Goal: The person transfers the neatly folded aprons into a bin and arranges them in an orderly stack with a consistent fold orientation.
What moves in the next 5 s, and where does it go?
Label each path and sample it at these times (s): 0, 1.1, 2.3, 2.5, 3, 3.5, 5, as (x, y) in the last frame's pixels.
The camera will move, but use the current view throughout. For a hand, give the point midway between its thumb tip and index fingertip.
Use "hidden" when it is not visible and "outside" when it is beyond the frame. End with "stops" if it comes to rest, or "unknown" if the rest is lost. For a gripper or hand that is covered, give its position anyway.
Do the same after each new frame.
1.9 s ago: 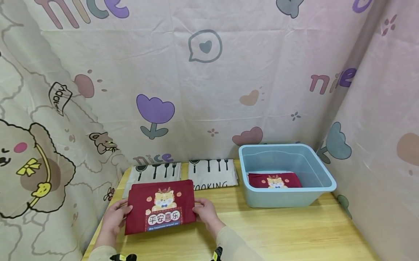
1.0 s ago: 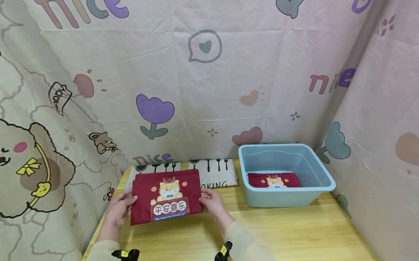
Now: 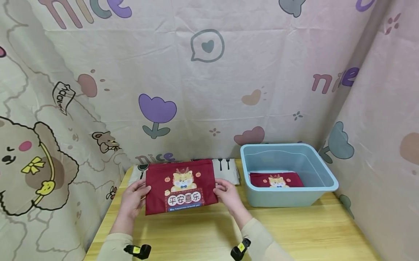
folded red apron with cartoon print: (181, 186) (198, 180) (224, 175) (229, 172) (241, 170) (252, 168) (276, 163)
left hand: (143, 184) (159, 176) (186, 169) (189, 167) (203, 164) (213, 162) (240, 157)
right hand: (209, 187) (228, 179) (256, 176) (260, 174) (274, 170) (285, 168) (309, 162)

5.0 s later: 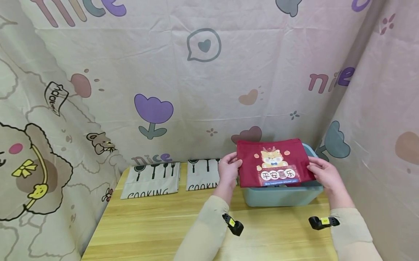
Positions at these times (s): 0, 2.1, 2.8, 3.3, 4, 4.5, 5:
folded red apron with cartoon print: (274, 163) (283, 162) (273, 180) stops
left hand: (237, 157) (247, 155) (244, 155) (247, 158) (242, 165) (235, 168) (227, 172)
right hand: (306, 161) (313, 159) (310, 158) (305, 159) (296, 161) (288, 165) (279, 169)

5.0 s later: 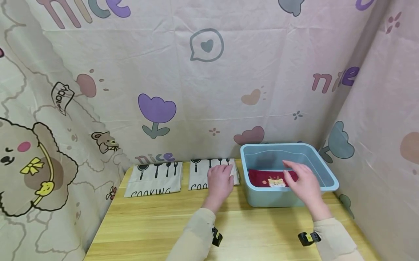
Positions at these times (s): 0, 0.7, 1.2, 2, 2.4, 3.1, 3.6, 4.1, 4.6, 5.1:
folded white COOKING apron: (206, 171) (206, 171) (206, 171) (206, 171) (206, 171) (213, 171) (213, 174) (210, 180) (209, 186) (208, 195)
left hand: (229, 171) (218, 176) (210, 180) (202, 184) (201, 187) (200, 192) (199, 195) (196, 199) (193, 207) (191, 216)
right hand: (281, 169) (262, 174) (250, 177) (233, 179) (232, 181) (221, 184) (222, 186) (222, 188) (223, 190) (226, 191)

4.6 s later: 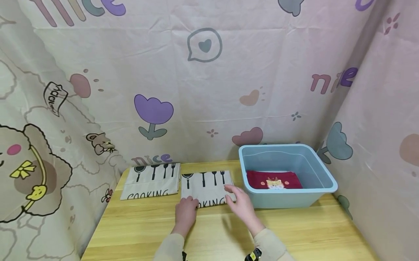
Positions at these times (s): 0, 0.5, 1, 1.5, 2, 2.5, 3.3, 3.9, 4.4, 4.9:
folded white COOKING apron: (207, 189) (206, 198) (206, 203) (206, 207) stops
left hand: (191, 209) (189, 219) (187, 227) (187, 231) (184, 219) (174, 209) (167, 205) (168, 204) stops
right hand: (222, 193) (224, 194) (226, 196) (227, 198) (230, 201) stops

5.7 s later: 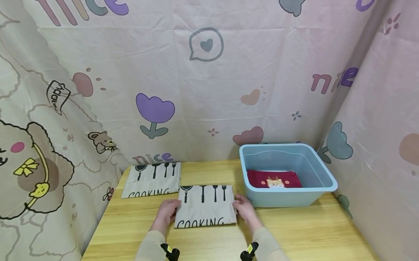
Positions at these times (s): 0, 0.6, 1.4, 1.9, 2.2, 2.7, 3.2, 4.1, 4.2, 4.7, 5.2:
folded white COOKING apron: (206, 206) (206, 206) (205, 203) (203, 201) (202, 198) (200, 196) (198, 193) (195, 189) (194, 188) (193, 182) (196, 177)
left hand: (174, 203) (173, 206) (170, 205) (168, 202) (167, 200) (164, 197) (161, 194) (156, 189) (155, 188) (154, 182) (156, 176)
right hand: (231, 201) (227, 202) (227, 200) (226, 197) (226, 196) (224, 192) (223, 189) (221, 184) (221, 183) (221, 177) (224, 172)

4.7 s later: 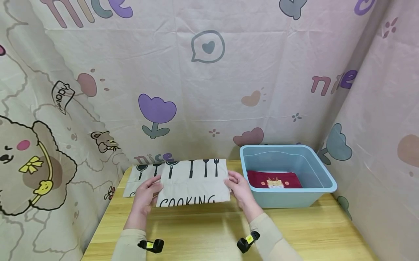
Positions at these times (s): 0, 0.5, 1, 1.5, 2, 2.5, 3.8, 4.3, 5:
folded white COOKING apron: (194, 182) (196, 176) (201, 173) (210, 171) (221, 169) (232, 167) (259, 166) (268, 167) (279, 165)
left hand: (155, 182) (157, 176) (161, 173) (170, 170) (182, 166) (193, 164) (221, 162) (231, 163) (242, 161)
right hand: (221, 177) (224, 172) (229, 168) (238, 166) (250, 164) (261, 163) (288, 162) (294, 161) (304, 160)

